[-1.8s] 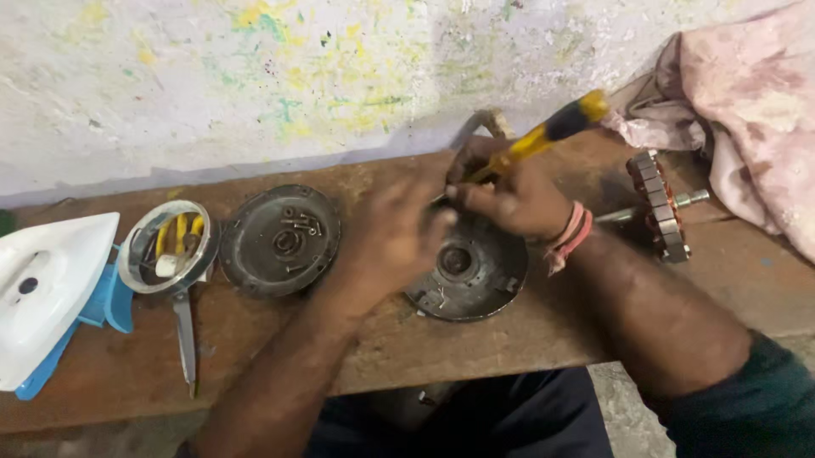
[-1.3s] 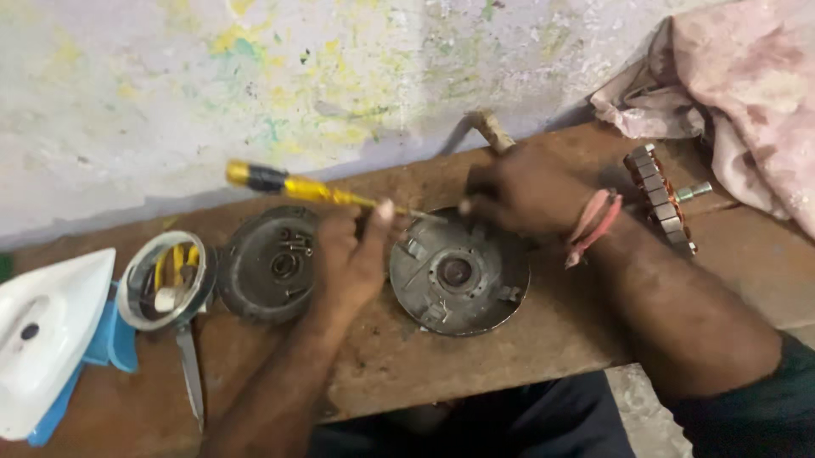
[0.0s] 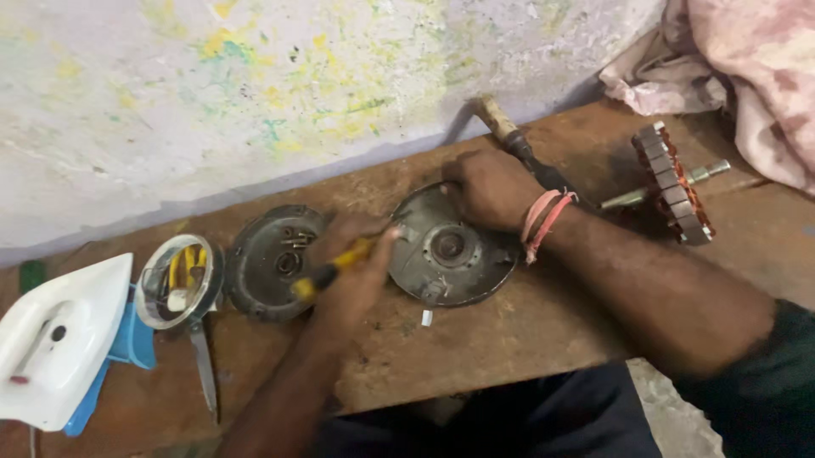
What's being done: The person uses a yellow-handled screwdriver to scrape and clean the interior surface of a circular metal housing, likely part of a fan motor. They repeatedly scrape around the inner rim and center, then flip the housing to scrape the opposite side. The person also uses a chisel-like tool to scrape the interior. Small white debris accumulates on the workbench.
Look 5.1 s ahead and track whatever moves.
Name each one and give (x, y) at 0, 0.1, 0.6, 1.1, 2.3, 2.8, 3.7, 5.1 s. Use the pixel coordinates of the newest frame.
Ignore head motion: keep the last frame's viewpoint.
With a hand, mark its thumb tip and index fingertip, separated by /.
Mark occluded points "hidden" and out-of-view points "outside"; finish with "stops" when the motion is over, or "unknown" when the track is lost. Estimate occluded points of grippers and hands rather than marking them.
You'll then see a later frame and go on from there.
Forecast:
yellow and black screwdriver: (354, 254) (377, 244) (372, 247) (351, 239) (363, 202) (385, 200) (374, 206) (369, 230)
left hand: (400, 230)/(389, 225) (414, 225)/(403, 219) (411, 228)/(398, 222) (399, 229)/(390, 224) (417, 214)/(406, 206) (424, 217)/(411, 210) (429, 217)/(415, 212) (404, 223)/(390, 217)

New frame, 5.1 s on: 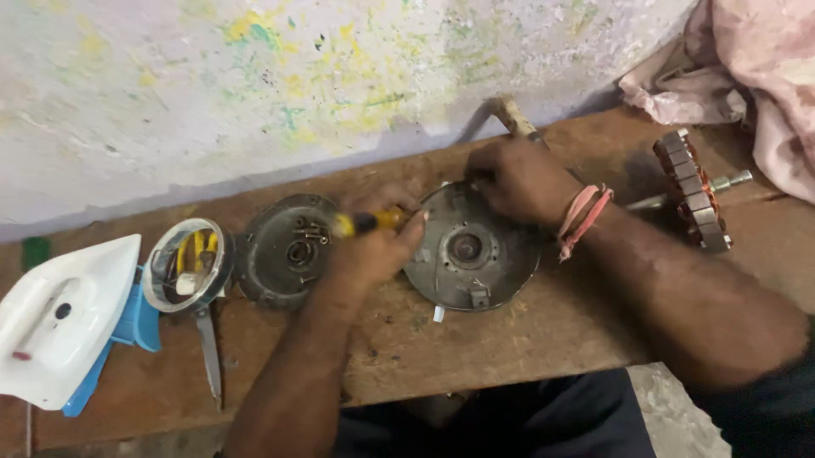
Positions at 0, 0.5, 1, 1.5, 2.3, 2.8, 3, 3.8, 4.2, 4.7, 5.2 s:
yellow and black screwdriver: (388, 219) (414, 253) (428, 249) (416, 262) (409, 252) (432, 242) (385, 227) (389, 177) (395, 171) (401, 174) (384, 164)
left hand: (424, 214)/(410, 207) (441, 230)/(429, 227) (435, 231)/(429, 223) (427, 250)/(434, 225) (425, 235)/(429, 225) (447, 226)/(442, 218) (427, 225)/(416, 216) (424, 193)/(410, 184) (426, 195)/(416, 184) (434, 194)/(420, 185) (421, 191)/(410, 188)

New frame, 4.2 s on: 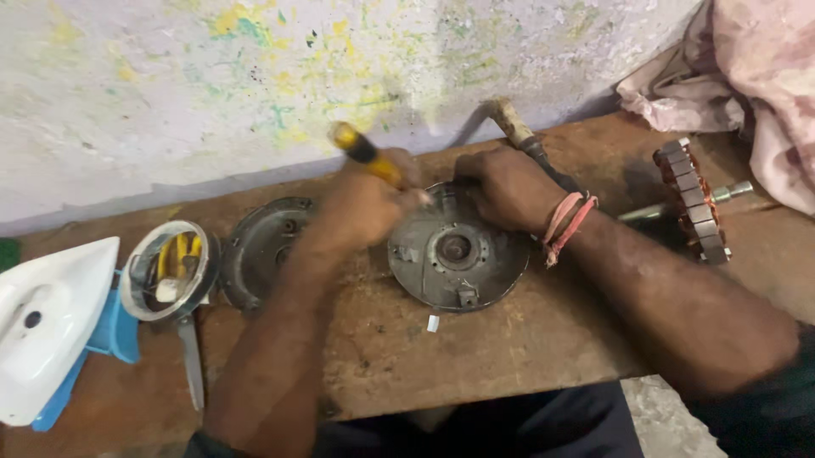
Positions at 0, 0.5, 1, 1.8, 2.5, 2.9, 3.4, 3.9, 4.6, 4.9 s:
yellow and black screwdriver: (388, 172) (394, 175) (377, 164) (408, 190) (431, 175) (507, 188) (553, 138) (550, 139) (596, 129) (502, 212)
deep-rimmed round metal motor housing: (457, 247) (459, 245) (457, 242) (458, 245) (452, 248) (458, 240) (438, 210) (421, 196) (397, 173) (405, 158)
left hand: (420, 197)/(410, 185) (428, 195)/(414, 186) (414, 193)/(404, 189) (425, 201)/(416, 190) (462, 201)/(436, 167) (416, 247)/(387, 218) (428, 229)/(428, 214) (382, 208)/(394, 171) (369, 148)/(364, 115) (379, 148)/(362, 96)
right hand: (470, 190)/(461, 182) (471, 191)/(460, 180) (468, 189)/(462, 182) (465, 189)/(460, 181) (444, 202)/(440, 187) (472, 140)/(465, 134) (499, 119)/(484, 92) (498, 110)/(490, 97) (512, 113)/(510, 115) (453, 207)/(445, 203)

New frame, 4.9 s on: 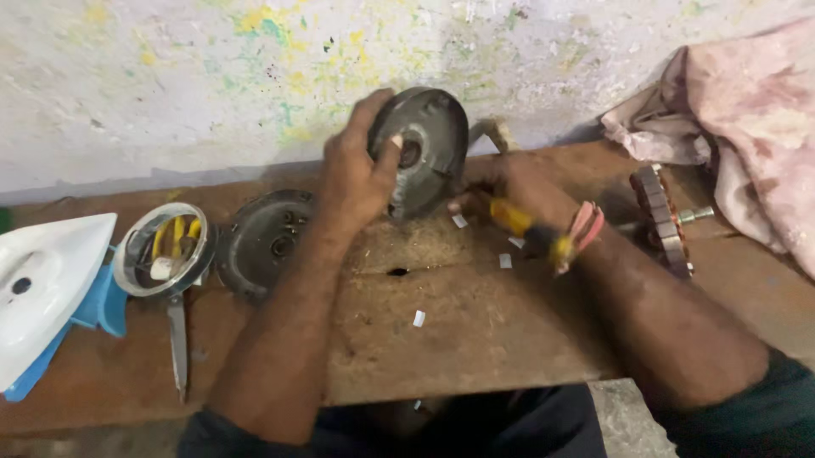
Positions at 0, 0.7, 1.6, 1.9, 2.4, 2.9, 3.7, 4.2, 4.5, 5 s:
yellow and black screwdriver: (503, 212) (544, 207) (513, 208) (514, 209) (513, 200) (520, 200) (503, 211) (503, 210) (504, 207) (530, 195)
left hand: (394, 141)/(385, 90) (410, 128)/(393, 83) (425, 134)/(421, 92) (424, 133)/(419, 91) (426, 135)/(421, 94) (425, 136)/(421, 95) (424, 136)/(422, 95) (423, 136)/(420, 94) stops
right hand: (458, 204)/(451, 199) (478, 186)/(477, 183) (451, 209)/(447, 200) (456, 214)/(451, 206) (444, 193)/(458, 182) (452, 197)/(455, 192) (461, 203)/(462, 198) (465, 187)/(466, 182) (461, 202)/(460, 196) (455, 196)/(462, 194)

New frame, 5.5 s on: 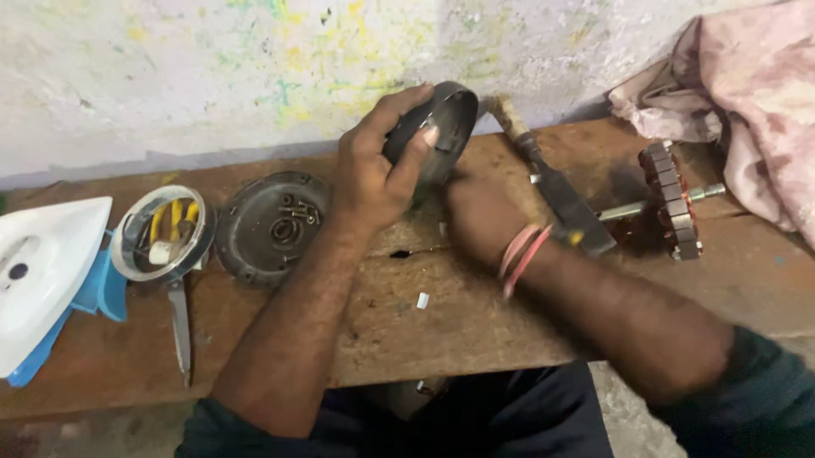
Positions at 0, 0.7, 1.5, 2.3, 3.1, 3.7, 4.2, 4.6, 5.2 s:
yellow and black screwdriver: (504, 212) (535, 182) (509, 201) (542, 191) (546, 207) (554, 209) (551, 185) (542, 190) (536, 187)
deep-rimmed round metal motor housing: (432, 144) (422, 143) (427, 143) (427, 146) (418, 149) (429, 150) (417, 142) (416, 152) (406, 145)
left hand: (426, 133)/(419, 89) (423, 131)/(415, 91) (422, 134)/(416, 90) (420, 138)/(417, 95) (381, 134)/(379, 110) (387, 141)/(395, 117) (407, 131)/(383, 88) (401, 141)/(393, 90) (362, 126)/(353, 70)
right hand: (459, 200)/(458, 199) (456, 174)/(460, 168) (461, 199)/(450, 189) (460, 186)/(469, 185) (494, 208)/(489, 207) (494, 218)/(492, 218) (503, 166)/(498, 166) (490, 186)/(482, 178) (484, 184)/(478, 173)

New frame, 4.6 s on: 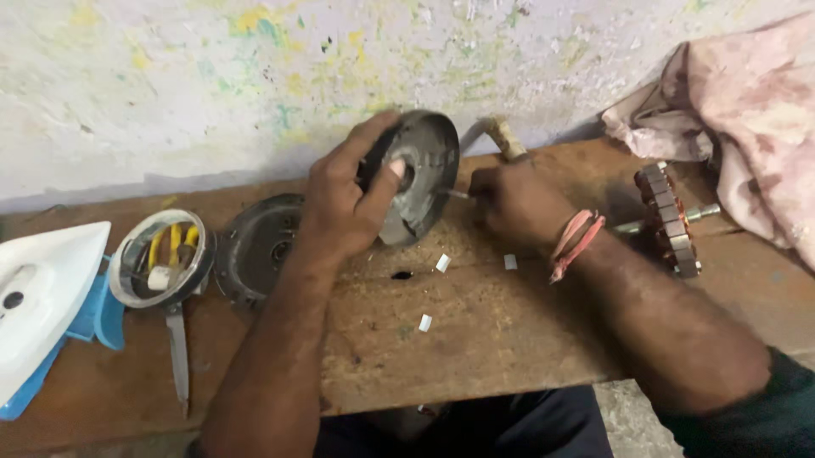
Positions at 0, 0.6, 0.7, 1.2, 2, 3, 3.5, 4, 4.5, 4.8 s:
yellow and black screwdriver: (535, 210) (530, 207) (527, 205) (530, 216) (519, 223) (518, 232) (497, 253) (513, 218) (497, 251) (494, 251)
deep-rimmed round metal motor housing: (411, 176) (401, 168) (393, 169) (397, 161) (399, 157) (401, 171) stops
left hand: (396, 165)/(389, 116) (357, 149)/(349, 96) (350, 146)/(339, 95) (374, 151)/(354, 107) (386, 143)/(367, 103) (392, 155)/(400, 112) (389, 148)/(389, 121) (390, 150)/(388, 121) (392, 151)/(389, 122) (397, 151)/(394, 122)
right hand: (484, 205)/(476, 198) (478, 204)/(472, 193) (481, 193)/(473, 188) (481, 208)/(469, 200) (446, 221)/(443, 213) (437, 237)/(421, 218) (427, 243)/(411, 222) (433, 230)/(429, 225) (423, 238)/(408, 224) (429, 241)/(394, 213)

